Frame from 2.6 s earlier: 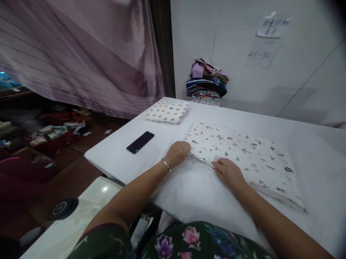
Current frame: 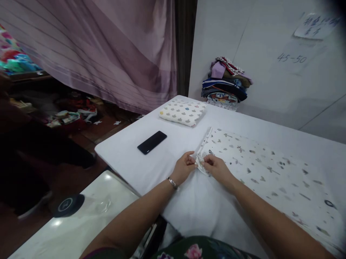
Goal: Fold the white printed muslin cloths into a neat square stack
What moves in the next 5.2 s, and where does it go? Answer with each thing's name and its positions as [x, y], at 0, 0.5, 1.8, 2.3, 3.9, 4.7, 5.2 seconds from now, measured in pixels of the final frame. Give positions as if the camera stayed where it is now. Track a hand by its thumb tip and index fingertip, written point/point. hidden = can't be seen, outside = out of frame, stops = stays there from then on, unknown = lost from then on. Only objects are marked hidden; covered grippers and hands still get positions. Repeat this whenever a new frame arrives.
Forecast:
white muslin cloth with animal and tree print: [261, 169] [261, 170] [261, 173] [243, 165] [241, 161] [242, 164] [251, 166]
left hand: [199, 166]/[195, 153] [198, 166]/[196, 151] [195, 159]/[190, 151] [192, 158]/[189, 147] [202, 152]/[196, 150] [201, 155]/[194, 151] [204, 152]/[198, 145]
right hand: [202, 162]/[205, 164] [201, 163]/[204, 164] [218, 183]/[211, 171] [292, 206]/[287, 192] [337, 230]/outside [332, 235]/[343, 252] outside

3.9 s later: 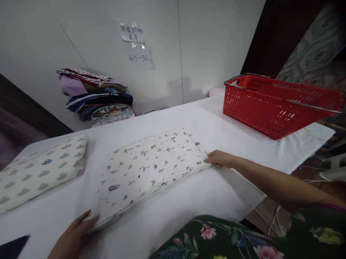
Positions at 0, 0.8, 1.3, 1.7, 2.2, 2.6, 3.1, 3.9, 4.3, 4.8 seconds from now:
white muslin cloth with animal and tree print: [150, 167] [154, 166] [153, 165] [140, 115] [155, 141] [162, 156] [163, 160] [160, 159] stops
left hand: [98, 208]/[95, 209] [95, 216]/[94, 212] [88, 216]/[89, 206] [46, 117]/[45, 112] [96, 175]/[94, 167] [105, 206]/[102, 198] [103, 211]/[96, 205] unknown
right hand: [204, 161]/[212, 160] [207, 162]/[213, 165] [205, 155]/[206, 153] [187, 86]/[185, 83] [197, 131]/[195, 129] [207, 150]/[205, 150] [209, 158]/[208, 157] [174, 136]/[177, 129] [174, 136]/[176, 130] [147, 147]/[149, 138]

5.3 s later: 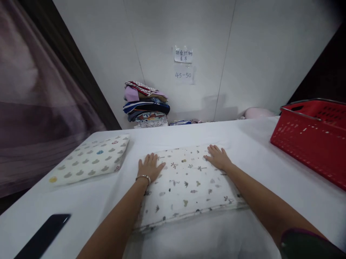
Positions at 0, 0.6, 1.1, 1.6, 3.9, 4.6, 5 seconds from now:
white muslin cloth with animal and tree print: [187, 181] [187, 181] [187, 181] [194, 189] [186, 189] [180, 186] [185, 184]
left hand: [163, 165]/[156, 156] [162, 193]/[158, 177] [150, 212]/[149, 195] [135, 205]/[132, 196] [145, 203]/[142, 201] [137, 172]/[141, 171] [145, 162]/[146, 163]
right hand: [206, 157]/[209, 149] [223, 177]/[222, 166] [226, 198]/[222, 181] [186, 216]/[181, 194] [147, 164]/[148, 158] unknown

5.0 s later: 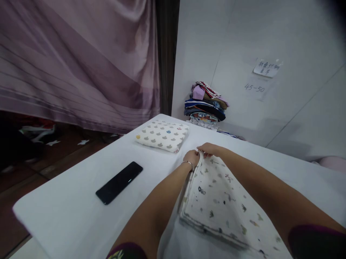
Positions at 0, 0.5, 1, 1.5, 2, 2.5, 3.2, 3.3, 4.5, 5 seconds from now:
white muslin cloth with animal and tree print: [238, 200] [241, 200] [242, 204] [240, 206] [251, 195] [258, 203] [266, 214] [266, 215] [274, 225] [278, 228]
left hand: [201, 155]/[199, 156] [200, 154]/[199, 155] [197, 152]/[197, 154] [198, 152]/[197, 154] [194, 156]/[194, 159] [190, 184]/[187, 190] [194, 193]/[186, 199] [195, 194]/[186, 200] [188, 204]/[182, 211] [183, 202]/[181, 207]
right hand: [197, 149]/[199, 154] [203, 152]/[200, 150] [209, 157]/[206, 154] [204, 159]/[203, 152] [201, 168]/[200, 159] [205, 187]/[199, 181] [206, 207]/[199, 204] [206, 207]/[199, 205] [191, 213]/[190, 215] [189, 214]/[189, 220]

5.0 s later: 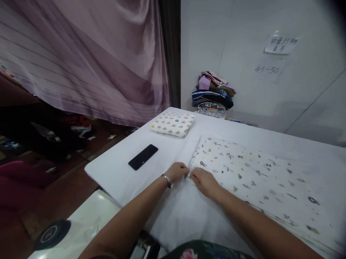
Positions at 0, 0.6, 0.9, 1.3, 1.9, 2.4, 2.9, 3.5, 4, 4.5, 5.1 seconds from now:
white muslin cloth with animal and tree print: [253, 176] [256, 176] [251, 167] [251, 167] [251, 167] [251, 167] [251, 167] [251, 167] [251, 167] [245, 172] [243, 175]
left hand: [188, 170]/[186, 173] [201, 153]/[195, 152] [200, 150]/[194, 153] [200, 149]/[196, 149] [190, 147]/[185, 145] [191, 146]/[183, 143] [203, 151]/[198, 143] [210, 142]/[205, 135] [205, 141]/[200, 135] [188, 154]/[181, 151] [188, 162]/[179, 157]
right hand: [192, 176]/[192, 180] [202, 184]/[197, 180] [242, 171]/[240, 162] unknown

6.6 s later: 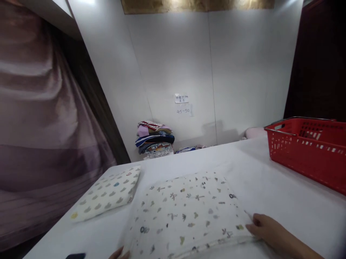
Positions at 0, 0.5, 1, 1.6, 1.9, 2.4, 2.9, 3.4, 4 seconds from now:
right hand: [249, 225]/[256, 231] [247, 219]/[250, 217] [243, 215]/[236, 196] [207, 191]/[209, 180] [202, 182]/[204, 174] [211, 172]/[212, 169] [212, 174]/[213, 172] [212, 169]/[213, 166] [211, 169]/[213, 162]

